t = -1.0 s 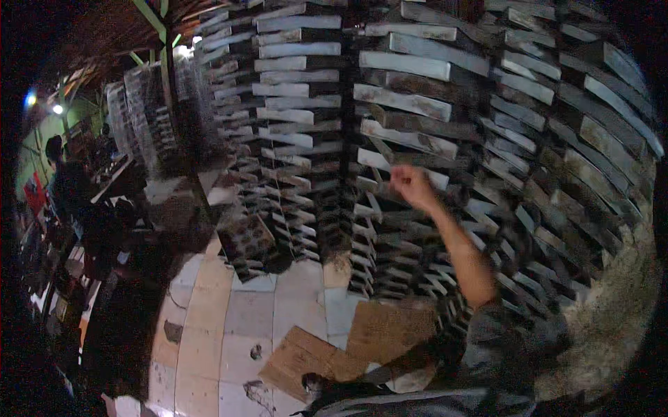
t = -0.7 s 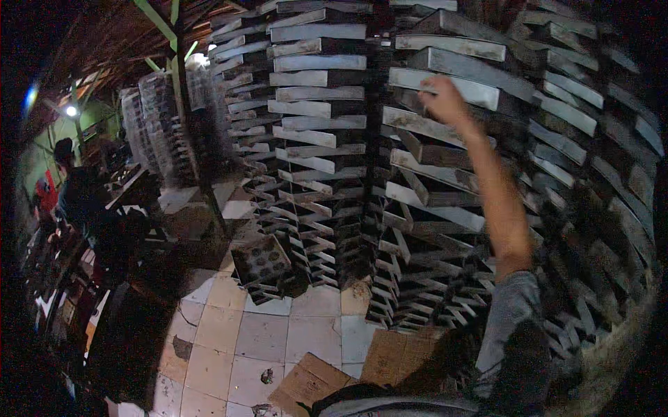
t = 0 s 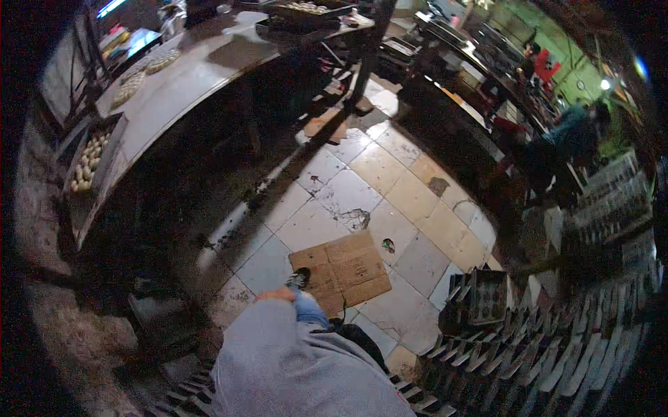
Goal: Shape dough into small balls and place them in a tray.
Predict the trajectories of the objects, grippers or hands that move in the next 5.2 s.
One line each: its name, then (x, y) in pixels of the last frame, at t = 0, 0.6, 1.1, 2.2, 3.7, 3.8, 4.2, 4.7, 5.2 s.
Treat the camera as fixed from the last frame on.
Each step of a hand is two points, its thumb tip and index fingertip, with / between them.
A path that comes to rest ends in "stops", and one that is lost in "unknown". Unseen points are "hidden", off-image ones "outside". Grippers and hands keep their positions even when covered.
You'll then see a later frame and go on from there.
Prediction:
metal baking tray with dark round marks: hidden hidden (119, 35) (81, 153) stops
small dough piece: hidden hidden hidden hidden hidden hidden (145, 109) (164, 124) hidden
small dough piece: hidden hidden hidden hidden hidden hidden (152, 102) (201, 80) hidden
left hand: (320, 280)/(325, 283) (258, 256)/(259, 257) (169, 295)/(172, 295) (137, 132)/(142, 133) (173, 136)/(171, 139) (172, 135)/(169, 135) (157, 128)/(161, 132) (161, 123)/(161, 130) (174, 102)/(174, 104)
right hand: (538, 56)/(534, 49) outside (109, 24)/(106, 25) (106, 142)/(109, 135) (130, 96)/(134, 96) (127, 95)/(132, 94) (151, 100)/(152, 103) (201, 78)/(200, 79) (201, 86)/(202, 84)

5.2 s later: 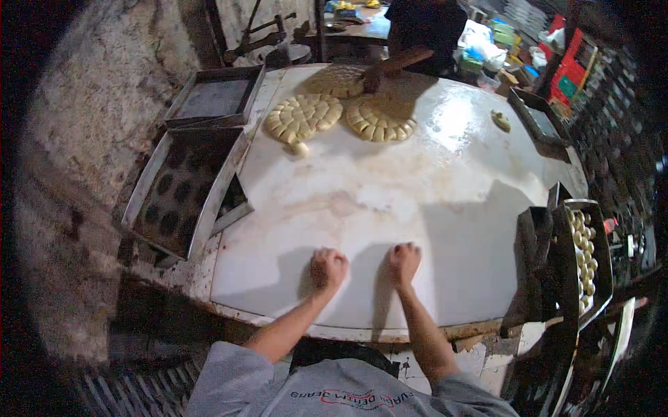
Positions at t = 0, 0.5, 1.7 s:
left hand: (340, 258)/(337, 261) (318, 248)/(316, 249) (187, 244)/(189, 231)
right hand: (394, 253)/(399, 250) (411, 245)/(415, 241) (193, 207)/(195, 194)

